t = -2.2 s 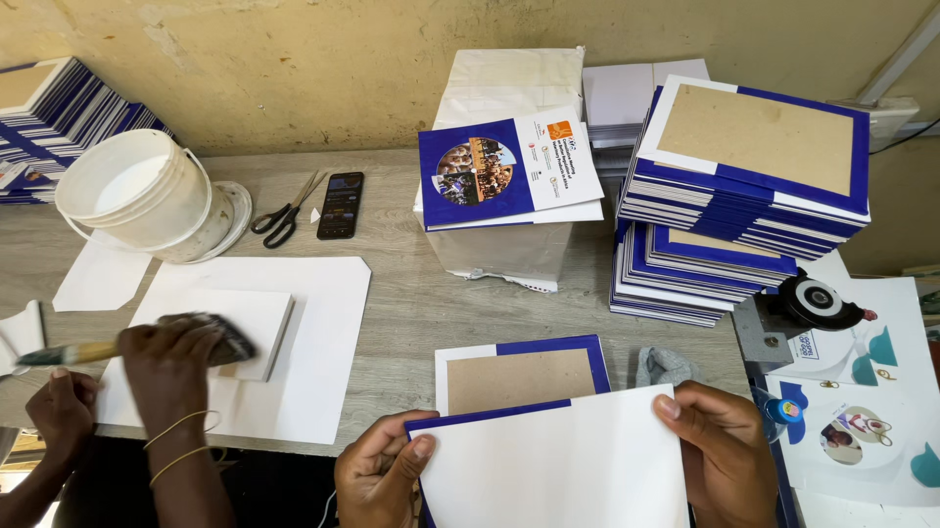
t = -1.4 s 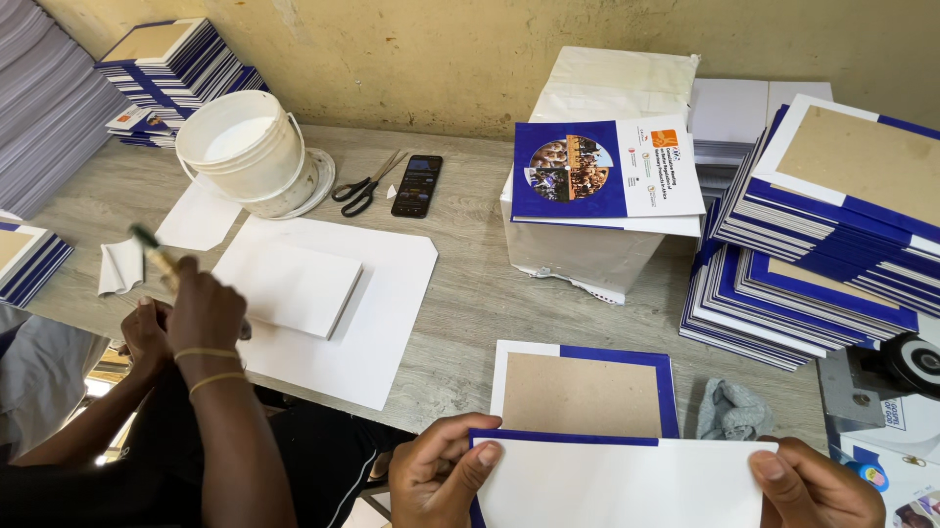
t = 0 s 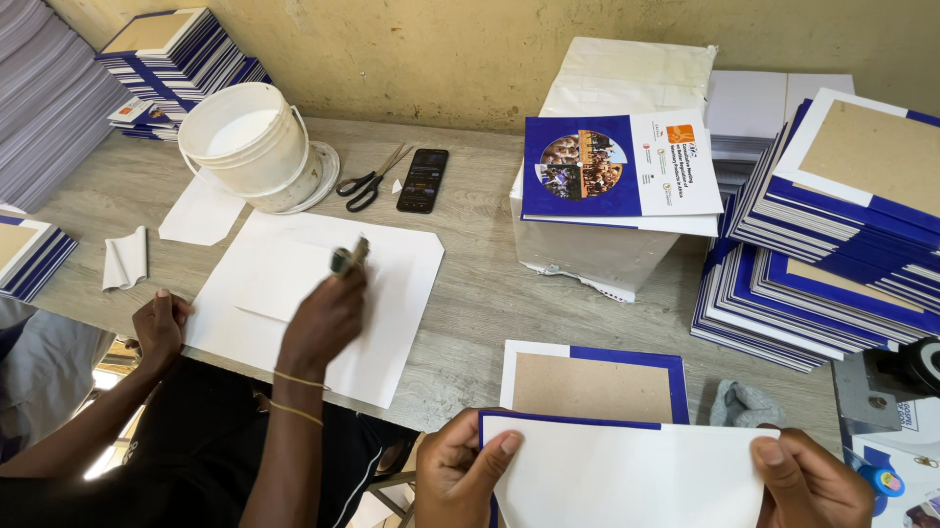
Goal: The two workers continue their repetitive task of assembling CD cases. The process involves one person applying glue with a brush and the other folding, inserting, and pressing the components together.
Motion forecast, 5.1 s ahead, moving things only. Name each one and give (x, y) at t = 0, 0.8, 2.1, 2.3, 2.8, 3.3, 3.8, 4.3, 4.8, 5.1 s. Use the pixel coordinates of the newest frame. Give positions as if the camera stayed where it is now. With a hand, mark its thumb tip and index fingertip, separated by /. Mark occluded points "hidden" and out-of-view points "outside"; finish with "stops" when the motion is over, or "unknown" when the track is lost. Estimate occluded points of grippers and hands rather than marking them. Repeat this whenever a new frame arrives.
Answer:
blue-edged cover board with white lining: (624, 491) (606, 491) (604, 373) (606, 385) (596, 414) (585, 413) (587, 414) (602, 422) (615, 419) (599, 428)
grey cloth rag: (743, 408) (743, 408) (743, 408) (743, 408) (749, 424) (689, 429) (722, 516) (566, 362) (513, 401) (592, 386)
left hand: (414, 340)/(428, 317) (489, 432)/(504, 412) (501, 419)/(511, 413) (498, 429)/(514, 400) (496, 428)/(478, 394) outside/(614, 433) (645, 519)/(619, 434) (632, 505)/(640, 495) (622, 496)/(639, 489) (614, 483)/(621, 480)
right hand: (759, 444)/(767, 504) (723, 457)/(710, 447) (709, 459)/(692, 423) (710, 474)/(695, 431) (733, 432)/(734, 414) (666, 462)/(643, 430) (716, 527)/(696, 496) (570, 439)/(527, 398) (536, 444)/(493, 437) (608, 424)/(570, 378)

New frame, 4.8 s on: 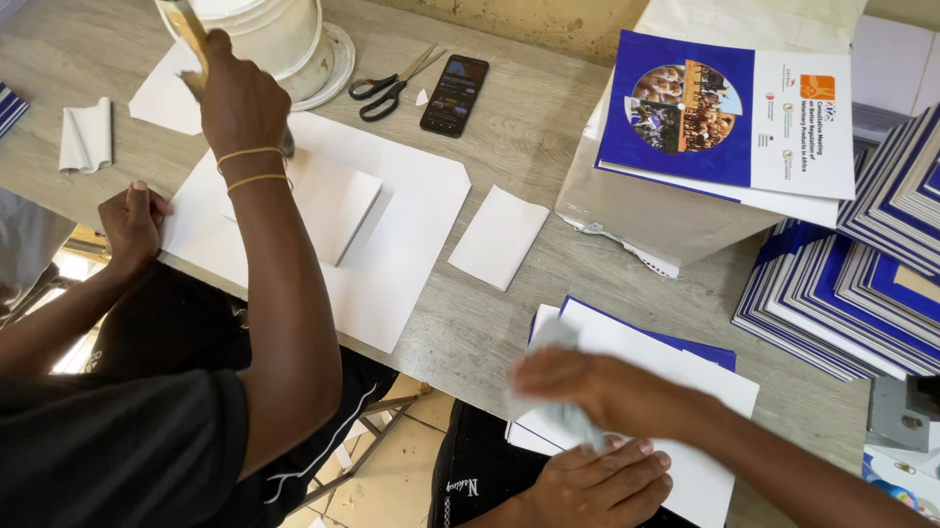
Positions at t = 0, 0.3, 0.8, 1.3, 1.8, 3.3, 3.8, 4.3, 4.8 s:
blue-edged cover board with white lining: (639, 403) (626, 412) (619, 403) (635, 401) (638, 406) (745, 153) stops
white glued paper sheet: (498, 238) (498, 238) (498, 238) (498, 238) (498, 238) (497, 238) (512, 274) (586, 485) (596, 504)
grey cloth rag: (555, 384) (646, 380) (669, 373) (742, 523) (745, 450) (841, 437) stops
left hand: (648, 493)/(667, 487) (654, 488)/(658, 482) (659, 491)/(659, 479) (543, 424)/(567, 361) (481, 345)/(548, 346) (489, 194)/(485, 189) (499, 266)/(503, 263) outside/(611, 524) (591, 505)/(588, 499)
right hand: (562, 426)/(516, 412) (637, 411)/(608, 358) (665, 397)/(640, 346) outside/(707, 487) (732, 469)/(718, 423) (830, 419)/(797, 401) (756, 444)/(742, 418) outside outside

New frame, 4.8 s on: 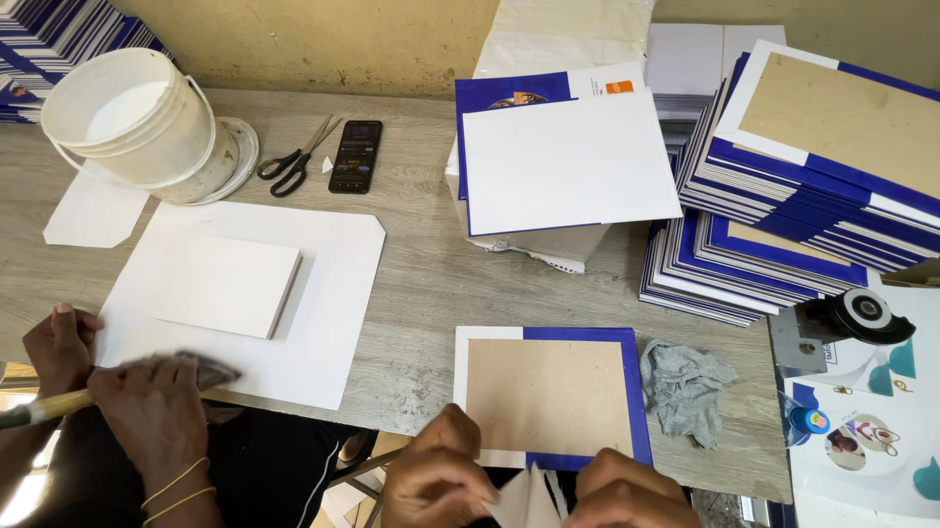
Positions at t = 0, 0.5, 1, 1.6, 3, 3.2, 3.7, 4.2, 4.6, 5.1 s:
brown cover board with blue and white border: (548, 397) (548, 397) (552, 400) (558, 428) (599, 496) (602, 490) (597, 498) (578, 483) (557, 447) (581, 373)
white glued paper sheet: (526, 502) (547, 407) (549, 407) (557, 437) (599, 500) (602, 494) (597, 502) (575, 485) (554, 448) (580, 375)
left hand: (493, 502)/(495, 497) (461, 355)/(456, 356) (483, 373)/(447, 338) (463, 385)/(460, 355) (466, 447)/(474, 435) (472, 442)/(487, 419) (459, 447)/(475, 433) (453, 428)/(455, 397) (442, 416)/(452, 401) (482, 418)/(491, 379)
right hand: outside (632, 360)/(644, 370) (631, 377)/(637, 348) (672, 387)/(672, 383) (740, 428)/(722, 419) (735, 424)/(718, 411) (737, 437)/(724, 412) (723, 432)/(711, 443) (678, 426)/(665, 416) (701, 427)/(676, 451)

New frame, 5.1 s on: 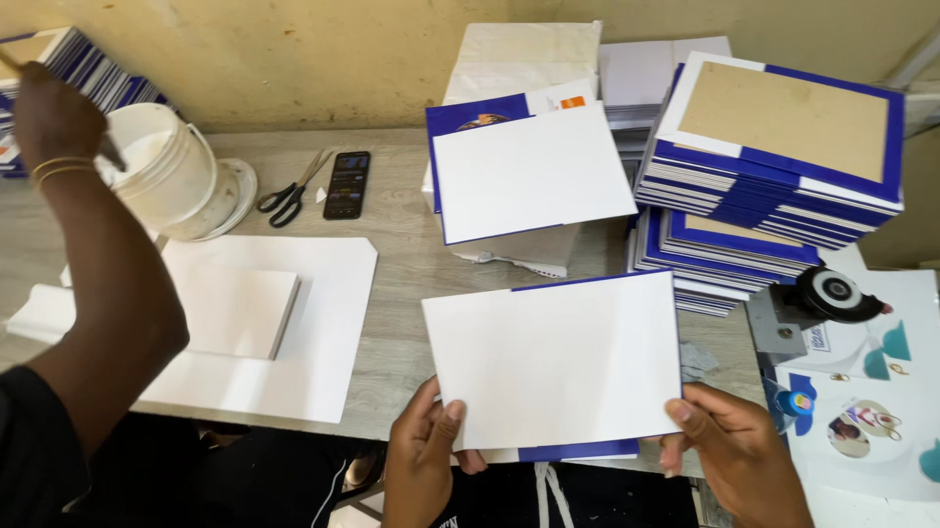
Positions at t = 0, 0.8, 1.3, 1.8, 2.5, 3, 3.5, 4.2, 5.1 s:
brown cover board with blue and white border: (555, 364) (555, 395) (580, 413) (581, 399) (556, 394) (553, 397) (522, 391) (526, 396) (532, 391)
white glued paper sheet: (554, 365) (555, 395) (580, 413) (581, 399) (556, 394) (553, 397) (522, 391) (526, 396) (532, 391)
grey cloth rag: (696, 362) (673, 377) (474, 417) (488, 383) (504, 341) (615, 419) (581, 369) (567, 396) (535, 454)
left hand: (462, 409)/(471, 375) (434, 419)/(415, 390) (269, 259)/(259, 253) (326, 290)/(311, 280) (604, 487)/(586, 415) (628, 483)/(583, 412) (408, 385)/(448, 357) (400, 383)/(451, 357) (395, 388)/(453, 361)
right hand: (673, 408)/(654, 435) (677, 391)/(682, 367) (483, 428)/(489, 428) (487, 370)/(491, 383) (522, 321)/(524, 330) (644, 417)/(658, 434) (595, 358)/(606, 364) (606, 391)/(608, 411) (573, 431)/(572, 447)

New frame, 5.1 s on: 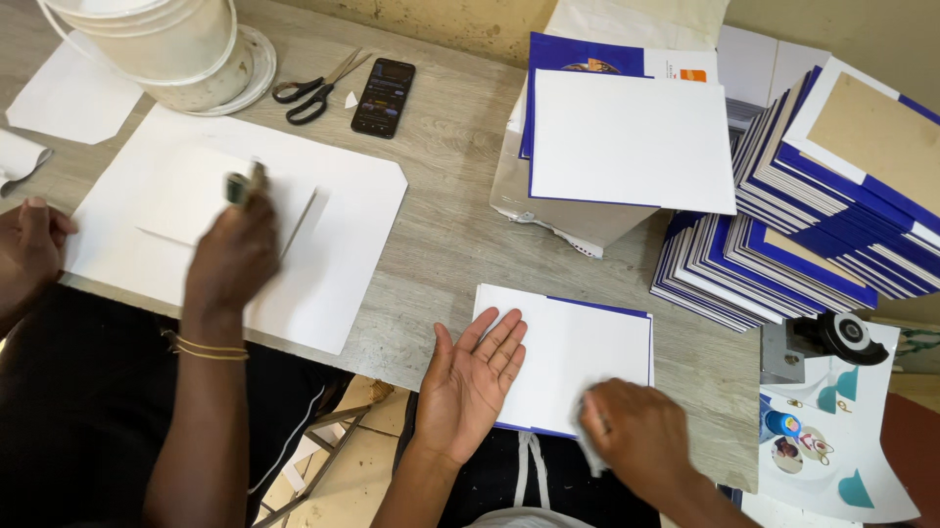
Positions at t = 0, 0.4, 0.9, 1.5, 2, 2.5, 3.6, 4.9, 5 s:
brown cover board with blue and white border: (561, 362) (561, 359) (555, 379) (552, 387) (553, 388) (546, 378) (546, 378) (558, 378) (564, 362)
white glued paper sheet: (561, 362) (561, 359) (555, 379) (552, 387) (553, 388) (546, 378) (546, 378) (553, 379) (558, 363)
grey cloth rag: (592, 433) (696, 374) (504, 406) (469, 414) (478, 423) (583, 441) (724, 344) (779, 348) (779, 348)
left hand: (438, 333)/(498, 317) (342, 381)/(396, 362) (416, 339)/(475, 320) (428, 298)/(496, 298) (430, 296)/(497, 298) (593, 386)/(597, 333) (499, 338)/(498, 303) (457, 361)/(484, 369) (467, 350)/(484, 347)
right hand: (599, 411)/(592, 425) (715, 347)/(731, 386) (514, 435)/(510, 431) (490, 449)/(476, 432) (500, 463)/(482, 450) (616, 457)/(592, 426) (737, 327)/(739, 338) (636, 408)/(672, 363) (662, 395)/(683, 349)

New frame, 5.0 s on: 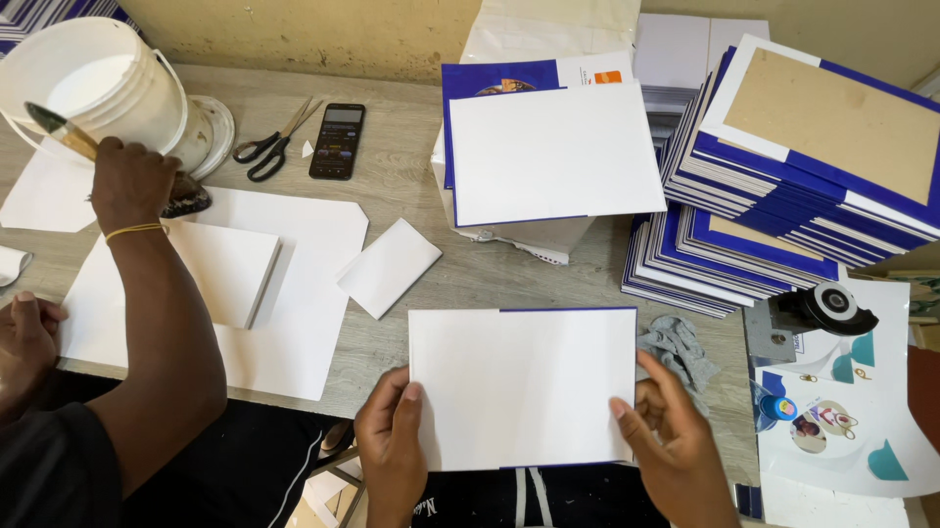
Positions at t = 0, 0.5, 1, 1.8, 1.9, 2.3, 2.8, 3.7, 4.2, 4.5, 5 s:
blue-edged cover board with white lining: (554, 154) (554, 154) (530, 189) (553, 370) (561, 333) (551, 352) (548, 370) hidden hidden hidden hidden
brown cover board with blue and white border: (523, 387) (542, 114) (544, 125) (557, 383) (559, 348) (551, 370) (548, 378) (539, 112) (529, 120) (520, 113) (522, 94)
stack of printed blue and white covers: (533, 78) (533, 78) (541, 154) (555, 364) (551, 324) (549, 348) (548, 367) (539, 124) (529, 131) (521, 125) (522, 106)
left hand: (413, 393)/(436, 386) (421, 162)/(433, 152) (469, 150)/(441, 119) (416, 396)/(439, 328) (442, 370)/(446, 341) (460, 384)/(433, 316) (451, 384)/(450, 381) (519, 80)/(462, 60) (513, 84)/(471, 55) (418, 105)/(409, 89) (389, 227)/(394, 227)
right hand: (619, 411)/(643, 358) (646, 242)/(652, 173) (627, 167)/(621, 173) (603, 389)/(609, 345) (626, 373)/(626, 329) (621, 381)/(632, 314) (623, 390)/(618, 369) (552, 129)/(603, 104) (534, 101)/(571, 63) (534, 93)/(576, 54) (687, 152)/(669, 130)

